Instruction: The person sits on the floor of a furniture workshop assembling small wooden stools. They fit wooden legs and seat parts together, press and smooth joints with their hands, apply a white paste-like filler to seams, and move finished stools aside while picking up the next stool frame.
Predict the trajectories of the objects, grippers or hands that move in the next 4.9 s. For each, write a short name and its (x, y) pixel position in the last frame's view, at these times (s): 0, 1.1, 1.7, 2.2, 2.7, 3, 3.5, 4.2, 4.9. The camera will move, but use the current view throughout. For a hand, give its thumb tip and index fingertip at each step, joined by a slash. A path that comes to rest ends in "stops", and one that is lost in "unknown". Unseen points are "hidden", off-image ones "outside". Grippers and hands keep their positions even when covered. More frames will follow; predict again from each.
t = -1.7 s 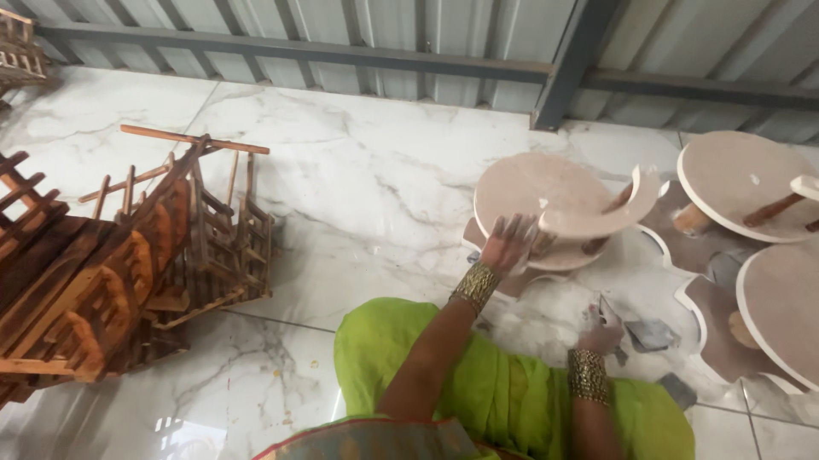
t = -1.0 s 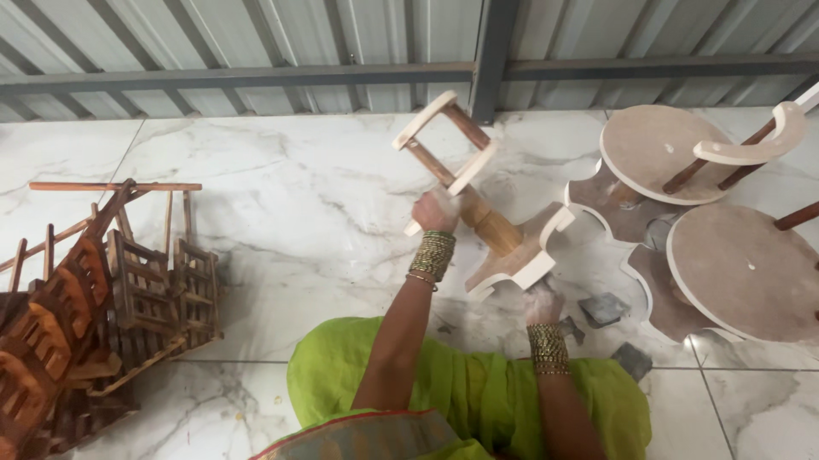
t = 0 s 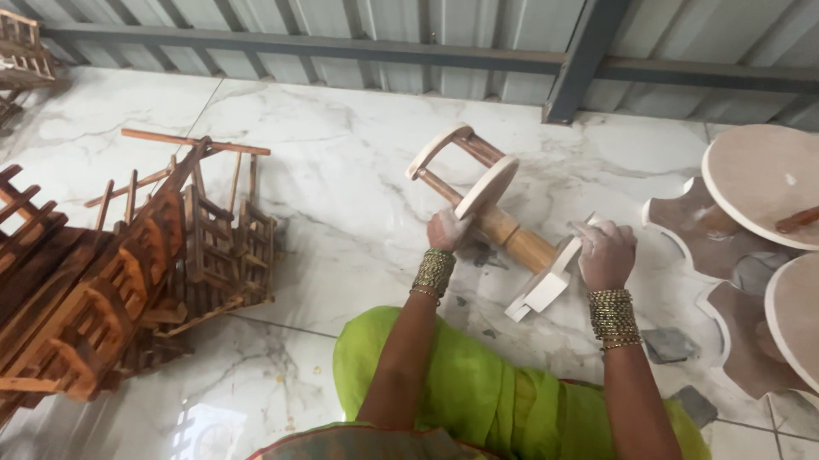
small wooden stool with curved backrest: (488, 198) (477, 208) (476, 207) (475, 207) (475, 206) (473, 207) (463, 213) (481, 208) (465, 220)
small grey sandpaper piece: (585, 229) (635, 208) (609, 219) (601, 234) (593, 248) (588, 256) (592, 233) (622, 204) (591, 229)
left hand: (479, 209)/(466, 203) (556, 291)/(544, 261) (564, 281)/(555, 246) (555, 285)/(545, 242) (555, 284)/(547, 242) (535, 294)/(529, 252) (520, 307)/(509, 266) (524, 275)/(528, 252) (544, 291)/(540, 251)
right hand: (584, 239)/(573, 226) (631, 210)/(626, 193) (610, 212)/(613, 205) (553, 271)/(550, 271) (552, 265)/(544, 266) (597, 241)/(579, 241) (611, 210)/(593, 203) (624, 192)/(619, 188) (599, 236)/(583, 221)

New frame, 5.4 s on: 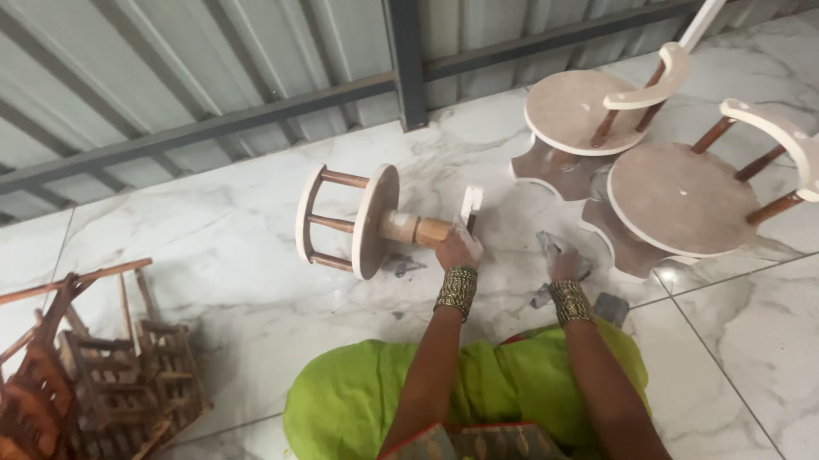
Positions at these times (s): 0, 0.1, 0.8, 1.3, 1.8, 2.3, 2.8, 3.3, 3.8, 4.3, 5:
small wooden stool with curved backrest: (376, 222) (378, 218) (378, 219) (375, 222) (413, 173) (396, 166) (406, 175) (410, 174) (412, 174) (429, 178) (446, 187)
small grey sandpaper piece: (546, 243) (553, 252) (532, 258) (527, 260) (545, 262) (545, 255) (549, 253) (511, 210) (459, 156) (529, 170) (504, 215)
left hand: (473, 233)/(456, 211) (476, 224)/(461, 211) (362, 204)/(349, 196) (297, 197)/(318, 197) (397, 85)/(406, 108) (415, 122)/(422, 120) (445, 161)/(436, 156) (396, 189)/(376, 157) (415, 182)/(417, 161) (421, 188)/(420, 177) (423, 168)/(430, 155)
right hand: (536, 231)/(550, 223) (541, 246)/(549, 232) (526, 241)/(546, 254) (523, 250)/(521, 245) (544, 254)/(541, 247) (543, 247)/(541, 238) (546, 249)/(548, 230) (514, 205)/(511, 186) (465, 165)/(447, 144) (516, 160)/(505, 147) (499, 218)/(497, 206)

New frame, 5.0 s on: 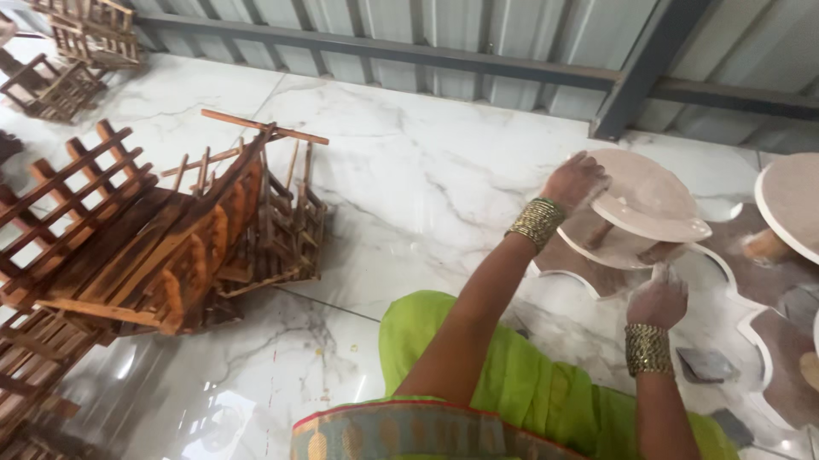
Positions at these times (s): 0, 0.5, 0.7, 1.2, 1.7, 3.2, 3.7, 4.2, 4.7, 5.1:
small wooden stool with curved backrest: (621, 211) (619, 211) (617, 211) (614, 212) (606, 207) (608, 221) stops
small grey sandpaper piece: (662, 270) (645, 276) (638, 279) (664, 222) (676, 213) (681, 254) (716, 260) (687, 270) (717, 258) (750, 213)
left hand: (607, 180)/(622, 171) (629, 194)/(627, 184) (608, 198)/(620, 188) (600, 201)/(601, 197) (589, 199)/(593, 197) (634, 255)/(631, 239) (652, 261)/(649, 249) (650, 253)/(648, 248) (646, 250)/(643, 251) (657, 269)/(648, 252)
right hand: (654, 270)/(658, 257) (665, 261)/(665, 269) (640, 269)/(648, 256) (652, 249)/(657, 210) (660, 230)/(675, 193) (690, 247)/(696, 245) (724, 244)/(734, 233) (698, 260)/(706, 254) (734, 235)/(732, 230) (733, 204)/(748, 191)

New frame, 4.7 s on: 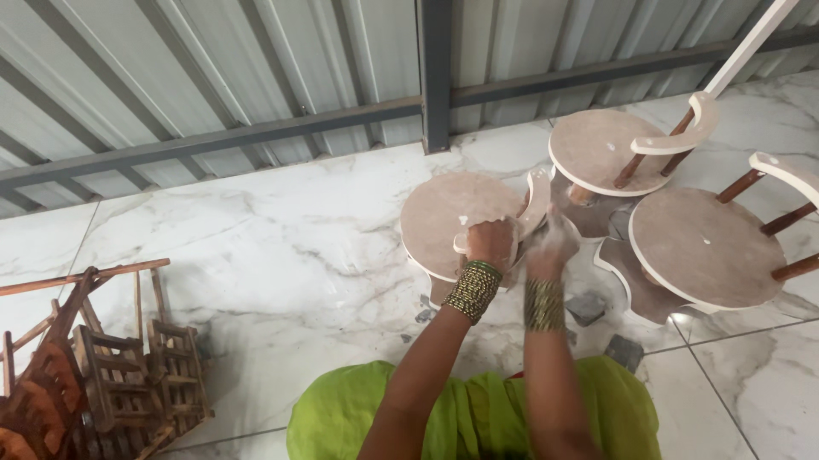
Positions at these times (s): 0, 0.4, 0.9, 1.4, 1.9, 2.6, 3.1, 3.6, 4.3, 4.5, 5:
small wooden stool with curved backrest: (465, 226) (464, 226) (466, 223) (469, 221) (466, 222) (330, 197) (288, 218) stops
small wooden stool with curved backrest: (610, 152) (610, 152) (610, 152) (610, 152) (610, 152) (610, 152) (610, 152) (614, 154) (534, 184) (498, 213) (463, 248)
small grey sandpaper piece: (550, 221) (554, 177) (544, 219) (536, 231) (534, 280) (590, 273) (636, 237) hidden hidden hidden hidden
left hand: (504, 234)/(503, 235) (518, 248)/(505, 236) (523, 242)/(504, 231) (510, 200)/(512, 200) (486, 223)/(490, 218) (293, 178)/(311, 183) (219, 216)/(240, 212) (237, 274)/(220, 277) (277, 262)/(255, 261) (292, 256)/(274, 252) (513, 233)/(518, 223)
right hand: (552, 198)/(549, 194) (540, 175)/(544, 161) (542, 207)/(545, 202) (536, 218)/(539, 213) (559, 271)/(550, 263) (601, 258)/(603, 253) (649, 216)/(646, 206) (692, 120)/(682, 124) (618, 153)/(611, 151) (583, 178)/(575, 176) (542, 217)/(557, 204)

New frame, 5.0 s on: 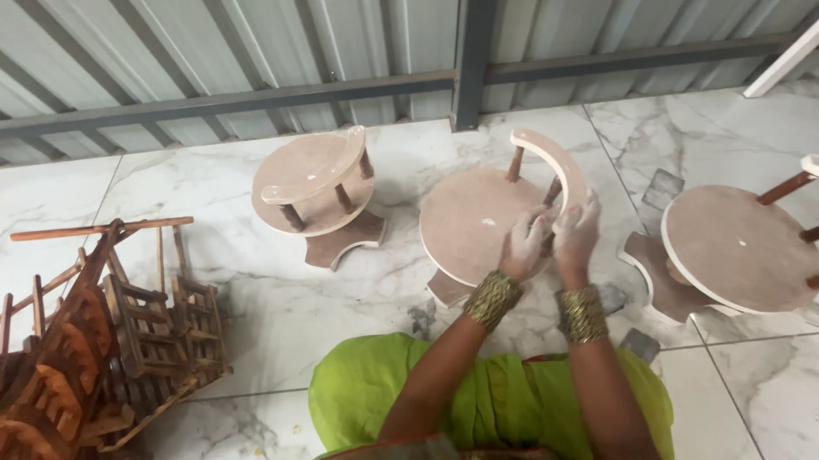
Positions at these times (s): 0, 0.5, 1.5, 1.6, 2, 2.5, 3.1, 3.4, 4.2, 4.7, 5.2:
small wooden stool with curved backrest: (488, 230) (487, 228) (486, 228) (485, 229) (489, 230) (488, 228) (491, 228) (491, 229) (454, 159) (407, 130) (410, 129)
small wooden stool with curved backrest: (742, 249) (742, 249) (742, 249) (742, 249) (742, 249) (742, 249) (742, 249) (742, 249) (742, 249) (742, 241) (718, 241)
left hand: (541, 219)/(546, 209) (545, 223)/(561, 218) (532, 249)/(532, 241) (531, 247)/(535, 236) (496, 234)/(484, 214) (496, 232)/(489, 210) (438, 233)/(414, 230) (469, 252)/(459, 245) (428, 172)/(430, 168) (385, 149)/(395, 145) (383, 189)/(385, 182)
right hand: (573, 204)/(589, 192) (570, 174)/(563, 154) (572, 189)/(574, 169) (570, 211)/(576, 190) (558, 190)/(573, 166) (553, 207)/(549, 207) (576, 212)/(571, 208) (537, 244)/(537, 243) (600, 202)/(585, 203) outside (788, 156)/(809, 171)

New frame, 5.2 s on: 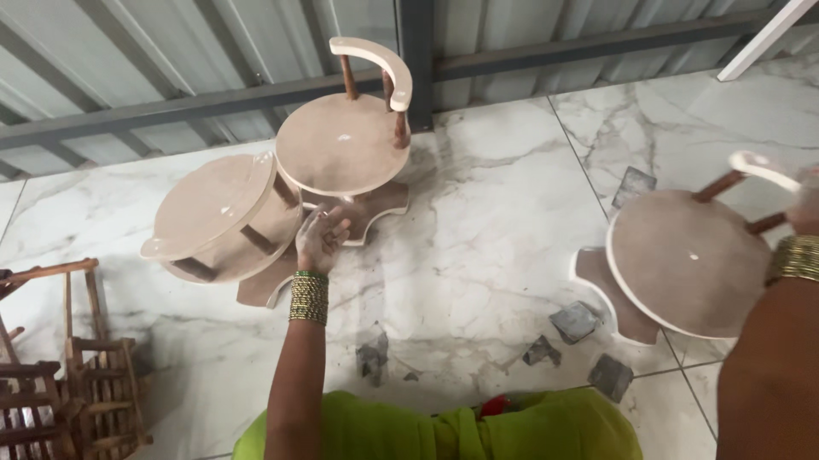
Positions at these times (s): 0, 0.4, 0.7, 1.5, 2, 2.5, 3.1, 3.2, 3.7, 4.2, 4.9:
small wooden stool with curved backrest: (692, 262) (601, 253) (538, 252) (481, 267) (486, 259) (483, 260) (489, 257) (489, 257) (487, 251) (481, 251) (485, 209)
left hand: (323, 210)/(327, 200) (397, 247)/(406, 239) (392, 257)/(402, 247) (446, 291)/(437, 263) (454, 289)/(445, 274) (448, 294)/(442, 274) (403, 273)/(388, 235) (405, 270)/(401, 228) (436, 246)/(445, 232) (445, 261)/(448, 250) (480, 190)/(473, 180)
right hand: (766, 156)/(788, 172) (621, 128)/(628, 128) (487, 152)/(490, 145) (431, 240)/(441, 245) (411, 216)/(426, 219) (481, 289)/(483, 255) (478, 318)/(462, 288) (484, 315)/(465, 289) (523, 304)/(505, 278) (515, 320)/(489, 299) (570, 235)/(574, 215)

